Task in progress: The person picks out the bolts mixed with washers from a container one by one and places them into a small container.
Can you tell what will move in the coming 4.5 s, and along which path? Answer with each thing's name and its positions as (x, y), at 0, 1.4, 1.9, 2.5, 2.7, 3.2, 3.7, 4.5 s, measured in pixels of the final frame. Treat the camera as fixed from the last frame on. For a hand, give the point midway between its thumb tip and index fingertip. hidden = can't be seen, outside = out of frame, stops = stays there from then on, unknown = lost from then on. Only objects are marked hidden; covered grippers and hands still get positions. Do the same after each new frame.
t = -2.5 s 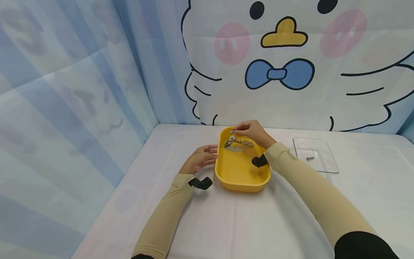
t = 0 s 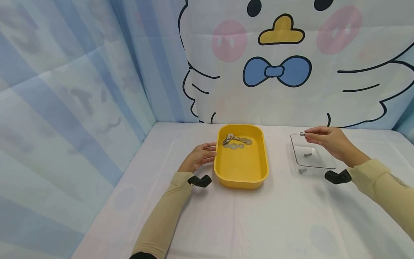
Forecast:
silver bolt: (303, 134) (304, 166) stops
right hand: (305, 133) (312, 142) (310, 139) (294, 129) (289, 125) (269, 118) (248, 120) (232, 133)

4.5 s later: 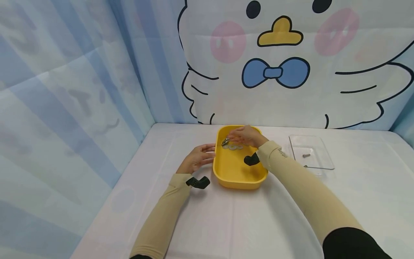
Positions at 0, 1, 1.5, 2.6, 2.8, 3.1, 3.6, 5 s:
silver bolt: (225, 143) (225, 143) (225, 143) (222, 144) (222, 144) (222, 143) (221, 142) (226, 134)
right hand: (231, 134) (226, 140) (227, 140) (223, 142) (223, 142) (222, 141) (222, 141) (226, 133)

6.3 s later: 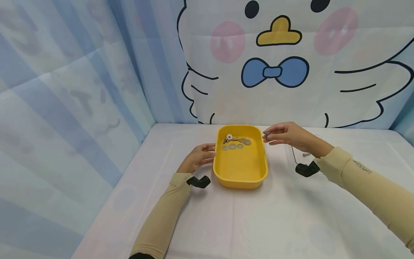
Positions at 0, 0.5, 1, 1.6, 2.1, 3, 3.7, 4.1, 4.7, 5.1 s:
silver bolt: (266, 134) (287, 134) (297, 140) (302, 142) (303, 141) (314, 163) stops
right hand: (265, 136) (285, 136) (296, 138) (304, 140) (304, 139) (303, 135) (290, 126) (268, 121) (241, 127) (233, 131)

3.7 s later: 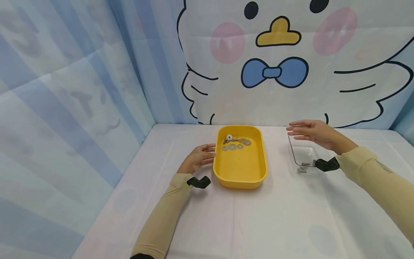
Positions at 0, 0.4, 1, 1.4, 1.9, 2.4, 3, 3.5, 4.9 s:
right hand: (290, 126) (267, 121) (240, 127) (233, 131) (229, 136) (228, 138) (226, 139) (225, 139) (226, 143)

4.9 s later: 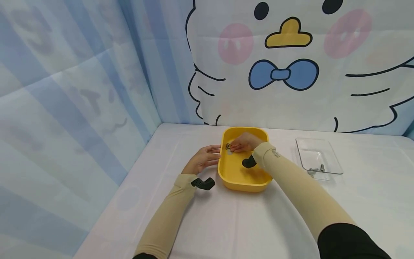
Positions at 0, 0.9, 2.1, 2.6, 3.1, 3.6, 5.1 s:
silver bolt: (228, 146) (227, 147) (226, 140) (228, 132) (234, 129) (244, 129) (291, 138)
right hand: (231, 144) (227, 144) (227, 136) (228, 132) (235, 130) (245, 131) (290, 139)

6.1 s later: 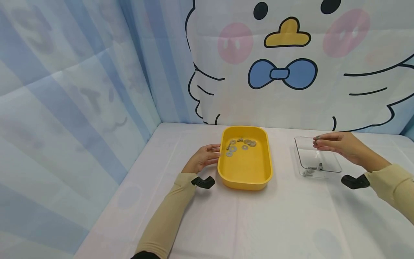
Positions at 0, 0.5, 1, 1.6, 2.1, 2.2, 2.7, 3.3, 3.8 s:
silver bolt: (316, 141) (319, 144) (318, 146) (303, 162) (303, 162) (303, 162) (303, 162) hidden hidden
right hand: (314, 140) (318, 142) (314, 144) (316, 143) (310, 137) (306, 135) (280, 126) (254, 128) (243, 135)

